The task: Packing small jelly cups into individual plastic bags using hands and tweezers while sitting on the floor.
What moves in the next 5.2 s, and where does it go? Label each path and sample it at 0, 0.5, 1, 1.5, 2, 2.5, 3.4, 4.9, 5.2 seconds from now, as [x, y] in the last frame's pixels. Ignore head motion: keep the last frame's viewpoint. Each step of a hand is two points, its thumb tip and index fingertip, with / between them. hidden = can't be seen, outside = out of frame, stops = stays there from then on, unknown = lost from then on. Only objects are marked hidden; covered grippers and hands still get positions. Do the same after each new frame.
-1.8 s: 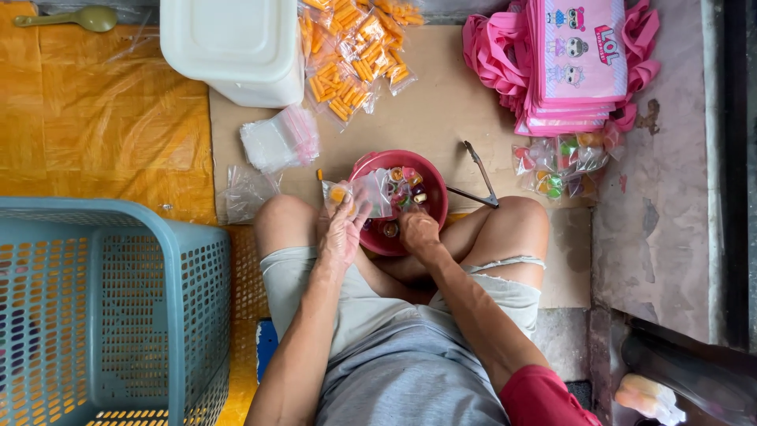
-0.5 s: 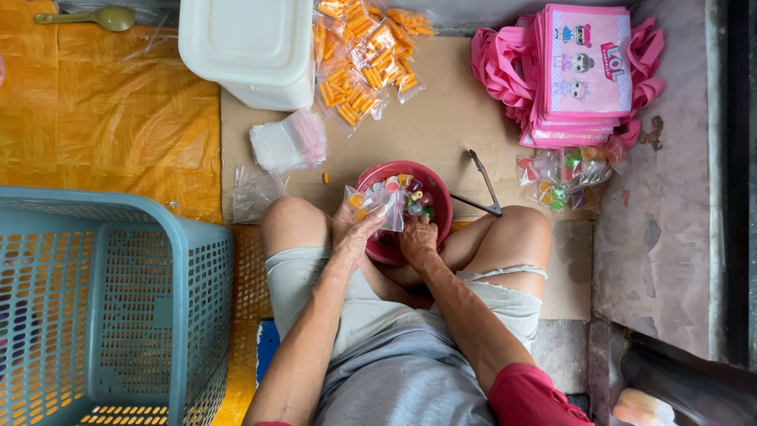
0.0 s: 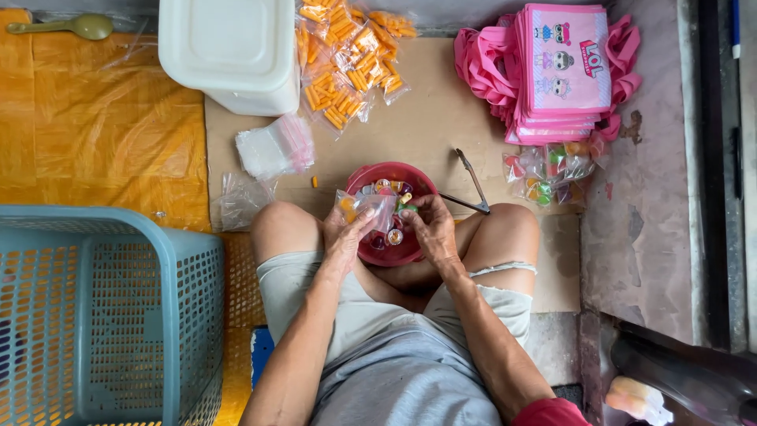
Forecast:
clear zip bag: [365, 211] [360, 208] [364, 210] [367, 213] [365, 210] [365, 210] [368, 211] [398, 237] [393, 234]
green jelly cup: [406, 208] [399, 208] [386, 214] [376, 210] [365, 207] [365, 206] [368, 208] hidden hidden
green jelly cup: hidden hidden hidden hidden [409, 216] [407, 214] [381, 218] hidden hidden
left hand: [376, 208]/[359, 201] [374, 208]/[357, 200] [382, 210]/[363, 197] [381, 215]/[362, 201] [376, 212]/[359, 201] [376, 211]/[359, 202] [372, 208]/[360, 199] [401, 232]/[399, 224] [385, 219]/[389, 221]
right hand: [400, 212]/[410, 205] [400, 210]/[405, 203] [388, 219]/[394, 208] [388, 228]/[386, 220] [430, 217]/[422, 213] [415, 227]/[419, 225] [389, 224]/[389, 214] [410, 220]/[421, 204] [410, 220]/[420, 208]

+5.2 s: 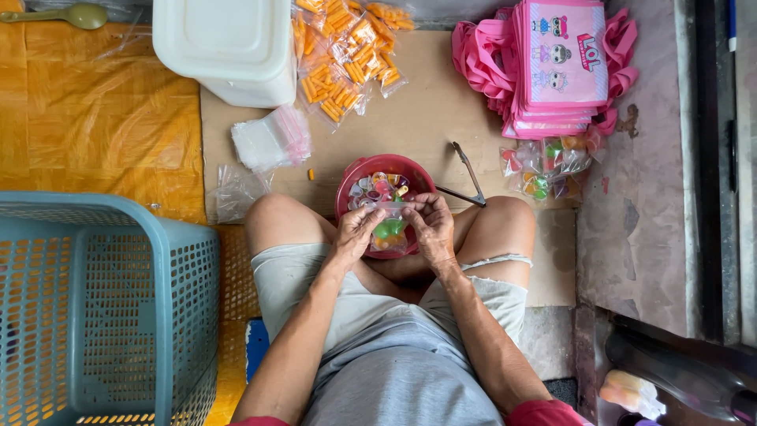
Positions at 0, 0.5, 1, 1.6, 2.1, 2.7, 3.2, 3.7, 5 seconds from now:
clear zip bag: [389, 225] [388, 225] [389, 225] [391, 228] [387, 226] [389, 223] [382, 227] [374, 226] [547, 151]
left hand: [382, 210]/[386, 212] [385, 209]/[387, 211] [389, 213]/[388, 216] [392, 216]/[393, 215] [388, 219]/[379, 204] [377, 214]/[368, 203] [376, 208]/[373, 194] [376, 209]/[373, 209] [307, 145]/[299, 134]
right hand: [406, 210]/[417, 198] [406, 209]/[417, 199] [397, 214]/[411, 200] [405, 215]/[419, 205] [395, 217]/[409, 209] [411, 212]/[425, 207] [409, 215]/[419, 210] [372, 245]/[380, 230] [541, 248]/[551, 243]

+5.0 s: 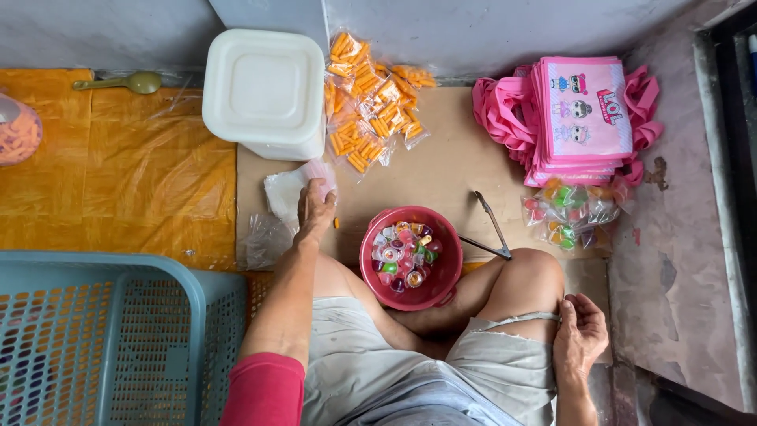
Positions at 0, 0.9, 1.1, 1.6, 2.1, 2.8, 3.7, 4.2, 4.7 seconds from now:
clear zip bag: hidden hidden hidden [295, 190] [297, 190] [395, 255] [416, 252] [382, 251] [356, 234]
left hand: [331, 193]/[323, 182] [302, 198]/[299, 193] [300, 196]/[290, 192] [310, 188]/[304, 192] [301, 194]/[294, 194] [407, 274]/[401, 278] [425, 288]/[424, 278] [400, 250]/[399, 246] [367, 226]/[368, 224]
right hand: [567, 301]/[577, 296] [563, 298]/[573, 295] [563, 298]/[573, 294] [563, 297]/[573, 294] [564, 295]/[573, 292] [417, 270]/[421, 261] [434, 266]/[429, 269] [413, 276]/[419, 255] [493, 262]/[511, 226]

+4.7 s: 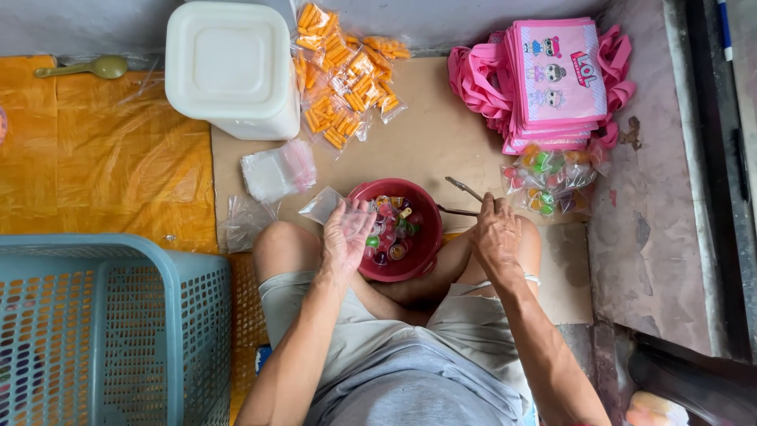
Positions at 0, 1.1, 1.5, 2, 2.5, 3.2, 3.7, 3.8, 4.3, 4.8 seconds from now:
clear zip bag: [335, 212] [342, 214] [333, 225] [325, 219] [328, 223] [333, 223] [334, 222] [336, 222] [344, 224] [364, 225]
metal tongs: [468, 202] [386, 262] [385, 262] [457, 198] [464, 203] stops
left hand: [345, 203]/[346, 201] [358, 219]/[358, 213] [349, 219]/[347, 216] [322, 210]/[333, 210] [325, 217]/[337, 215] [331, 215]/[342, 211] [330, 214]/[344, 210] [336, 212]/[353, 209] [375, 219]/[370, 211] [373, 221]/[372, 219]
right hand: [474, 233]/[489, 196] [400, 286]/[396, 262] [406, 288]/[404, 267] [474, 220]/[478, 206] [385, 244]/[389, 236] [377, 256]/[373, 245] [376, 249]/[380, 237] [365, 250]/[372, 239] [379, 236]/[380, 223] [384, 233]/[384, 226]

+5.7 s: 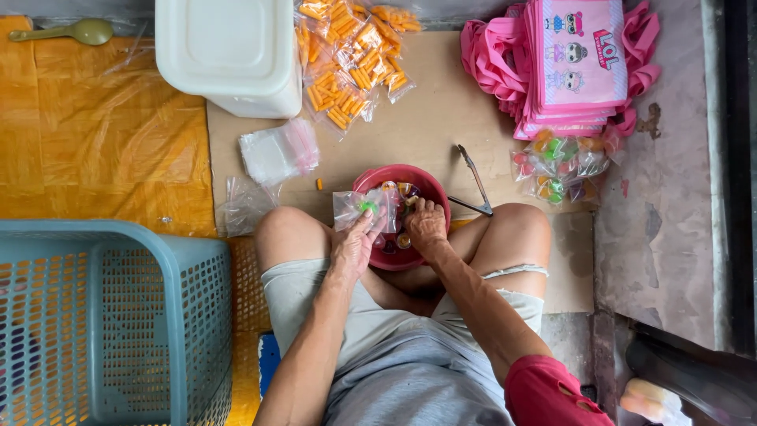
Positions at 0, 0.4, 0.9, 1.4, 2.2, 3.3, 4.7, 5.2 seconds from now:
clear zip bag: [364, 211] [366, 212] [381, 221] [387, 221] [391, 223] [372, 216] stops
green jelly cup: [368, 208] [369, 210] [383, 220] [386, 219] [376, 218] [354, 212] stops
green jelly cup: hidden [415, 230] [410, 223] [398, 233] [380, 228] hidden hidden hidden
orange jelly cup: hidden hidden hidden hidden hidden hidden [404, 221] [377, 212]
left hand: [374, 209]/[371, 204] [374, 213]/[370, 205] [389, 221]/[381, 209] [401, 223]/[390, 208] [398, 228]/[385, 209] [372, 209]/[363, 207] [378, 206]/[367, 208] [386, 212]/[368, 207]
right hand: [414, 223]/[418, 221] [406, 237]/[419, 230] [413, 218]/[415, 220] [398, 234]/[392, 226] [395, 240]/[385, 245] [409, 238]/[418, 231] [409, 222]/[408, 226] [388, 224]/[382, 224]

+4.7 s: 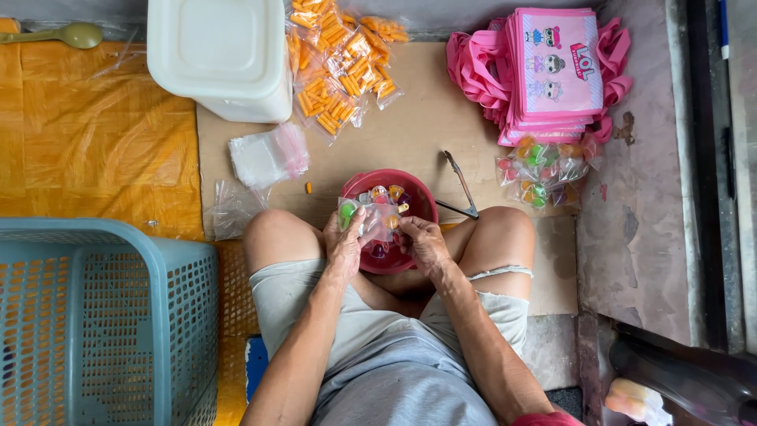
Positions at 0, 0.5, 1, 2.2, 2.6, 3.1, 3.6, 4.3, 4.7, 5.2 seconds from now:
clear zip bag: [368, 219] [363, 217] [356, 219] [363, 222] [368, 222] [378, 226] [382, 233] [395, 237] stops
green jelly cup: [348, 211] [348, 211] [338, 217] [345, 215] [349, 216] [359, 217] [363, 226] [390, 255] [384, 258] [384, 258]
orange jelly cup: [393, 221] [367, 212] [358, 217] hidden hidden hidden hidden hidden hidden hidden
left hand: [367, 206]/[357, 208] [376, 211]/[358, 207] [365, 215]/[346, 211] [372, 215]/[355, 211] [375, 216]/[361, 213] [380, 224]/[371, 213] [384, 225]/[376, 220] [400, 237]/[393, 225] [388, 228]/[386, 237] [391, 229]/[389, 238]
right hand: [398, 223]/[397, 227] [377, 224]/[372, 224] [395, 206]/[388, 196] [390, 227]/[393, 214] [391, 232]/[390, 225] [398, 236]/[390, 237] [402, 228]/[402, 224] [415, 225]/[424, 214] stops

